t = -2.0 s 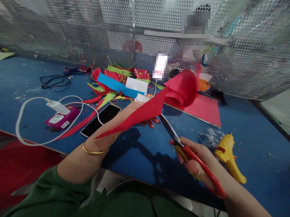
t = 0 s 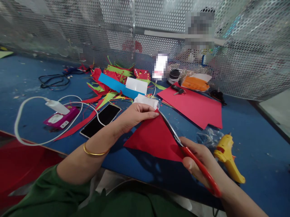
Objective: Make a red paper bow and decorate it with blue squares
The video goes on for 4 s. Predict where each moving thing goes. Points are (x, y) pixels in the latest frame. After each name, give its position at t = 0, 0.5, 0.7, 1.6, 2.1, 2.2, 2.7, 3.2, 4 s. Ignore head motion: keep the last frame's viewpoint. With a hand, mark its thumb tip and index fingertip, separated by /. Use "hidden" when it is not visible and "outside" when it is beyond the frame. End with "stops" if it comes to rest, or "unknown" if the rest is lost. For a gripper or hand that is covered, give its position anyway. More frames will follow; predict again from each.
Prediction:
scissors with red and yellow handles: (184, 149) (185, 150) (185, 149) (186, 150) (184, 149) (184, 149) (188, 146) (186, 133) (179, 126)
red paper triangle: (153, 139) (153, 138) (154, 138) (153, 140) (153, 141) (153, 142) (153, 141) (146, 137) (101, 118)
left hand: (163, 116)/(157, 119) (162, 116)/(157, 119) (162, 115)/(156, 120) (161, 117)/(160, 118) (161, 118)/(160, 119) (161, 119)/(160, 120) (162, 117)/(160, 118) (157, 105)/(150, 113) (102, 82)/(102, 87)
right hand: (186, 162)/(174, 153) (196, 168)/(176, 155) (197, 165)/(182, 160) (193, 167)/(182, 158) (192, 167)/(181, 159) (191, 165)/(180, 158) (192, 154)/(174, 146) (176, 134)/(178, 129) (164, 144)/(169, 141)

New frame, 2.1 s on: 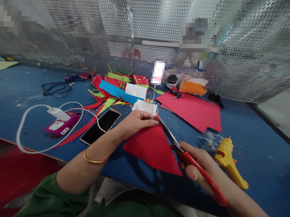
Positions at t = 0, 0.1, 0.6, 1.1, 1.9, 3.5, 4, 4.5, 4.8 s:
scissors with red and yellow handles: (184, 154) (184, 154) (187, 151) (185, 137) (179, 129) stops
red paper triangle: (152, 146) (152, 148) (152, 146) (145, 143) (102, 124) (129, 123) (146, 126) (151, 156) (152, 155)
narrow red paper strip: hidden hidden hidden (169, 155) (171, 153) (140, 90) stops
left hand: (160, 123)/(159, 124) (160, 124)/(160, 125) (161, 122)/(159, 123) (155, 111)/(149, 119) (103, 90)/(103, 95) (115, 98)/(118, 103) (129, 123)/(135, 117) (139, 161)/(147, 159) (138, 165)/(143, 162)
right hand: (191, 172)/(181, 164) (190, 171)/(180, 163) (191, 159)/(174, 151) (175, 139)/(177, 134) (164, 149)/(170, 146) (137, 73)/(141, 82) (164, 134)/(164, 135) (168, 167)/(156, 157) (169, 168)/(157, 161)

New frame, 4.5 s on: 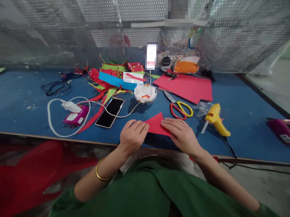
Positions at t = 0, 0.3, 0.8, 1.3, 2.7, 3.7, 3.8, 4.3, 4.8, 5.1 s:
red paper triangle: (155, 125) (156, 126) (156, 123) (158, 124) (158, 123) (158, 122) (158, 122) (158, 122) (159, 121) (161, 120)
left hand: (146, 129)/(153, 128) (146, 133)/(149, 131) (143, 126)/(144, 128) (141, 128)/(143, 129) (148, 125)/(146, 128) (149, 123)/(145, 128) (149, 123)/(146, 127) (149, 122)/(146, 126) (155, 125)/(156, 119) (163, 134)/(164, 123)
right hand: (170, 129)/(160, 125) (171, 131)/(160, 129) (166, 122)/(166, 123) (168, 129)/(166, 128) (167, 122)/(169, 121) (167, 120)/(169, 120) stops

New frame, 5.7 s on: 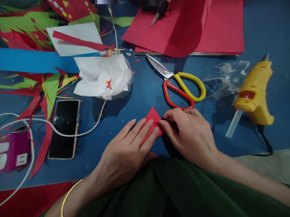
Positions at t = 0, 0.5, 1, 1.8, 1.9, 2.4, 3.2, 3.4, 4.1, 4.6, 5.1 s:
red paper triangle: (150, 125) (151, 126) (152, 128) (140, 140) (138, 139) (147, 78) (155, 42) (157, 40) (185, 63) (176, 66) (138, 56)
left hand: (156, 149)/(158, 129) (156, 149)/(160, 130) (162, 159)/(160, 132) (118, 188)/(117, 170) (95, 193)/(99, 173) (148, 88)/(148, 107) (88, 70)/(142, 104) (129, 86)/(142, 106) (153, 108)/(151, 98) (153, 109)/(152, 119) unknown
right hand: (163, 120)/(165, 122) (176, 136)/(165, 128) (176, 146)/(165, 134) (165, 144)/(156, 136) (163, 142)/(159, 140) (161, 111)/(168, 98) (167, 94)/(171, 88) (167, 93)/(171, 86) (188, 72)/(201, 85) (179, 83)/(191, 85) unknown

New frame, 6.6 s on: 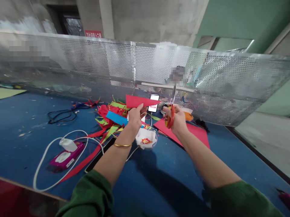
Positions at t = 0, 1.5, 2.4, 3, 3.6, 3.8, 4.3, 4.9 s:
scissors with red and yellow handles: (172, 108) (170, 128) (170, 125) (172, 126) stops
red paper triangle: (140, 102) (141, 107) (152, 111) (153, 111) (153, 111) (151, 110) (153, 112) (153, 114)
left hand: (143, 104)/(142, 106) (147, 109)/(147, 110) (155, 114)/(155, 115) (156, 115)/(155, 116) (153, 111)/(151, 112) (153, 112)/(152, 112) (155, 115)/(155, 115) (156, 115)/(155, 115)
right hand: (162, 108)/(169, 107) (168, 134)/(169, 132) (166, 130)/(168, 128) (168, 131)/(169, 131) (169, 130)/(170, 131) (169, 132)/(169, 130) (168, 133)/(169, 129) (166, 131)/(168, 130)

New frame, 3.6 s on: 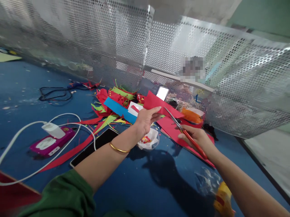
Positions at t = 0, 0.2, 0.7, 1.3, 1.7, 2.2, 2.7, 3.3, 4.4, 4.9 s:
red paper triangle: (160, 106) (159, 106) (160, 108) (160, 110) (161, 110) (160, 112) (160, 113) (160, 114) (160, 116) (161, 117)
left hand: (160, 107)/(158, 108) (161, 108)/(159, 108) (163, 112)/(162, 112) (164, 112)/(163, 112) (159, 106)/(156, 105) (159, 109)/(157, 108) stops
right hand: (176, 134)/(176, 133) (176, 136)/(175, 132) (175, 137)/(175, 131) (172, 135)/(173, 132) (175, 135)/(178, 135) (174, 138)/(174, 130) (172, 135)/(174, 131) (173, 137)/(176, 135) (169, 133)/(175, 134) (169, 133)/(174, 133)

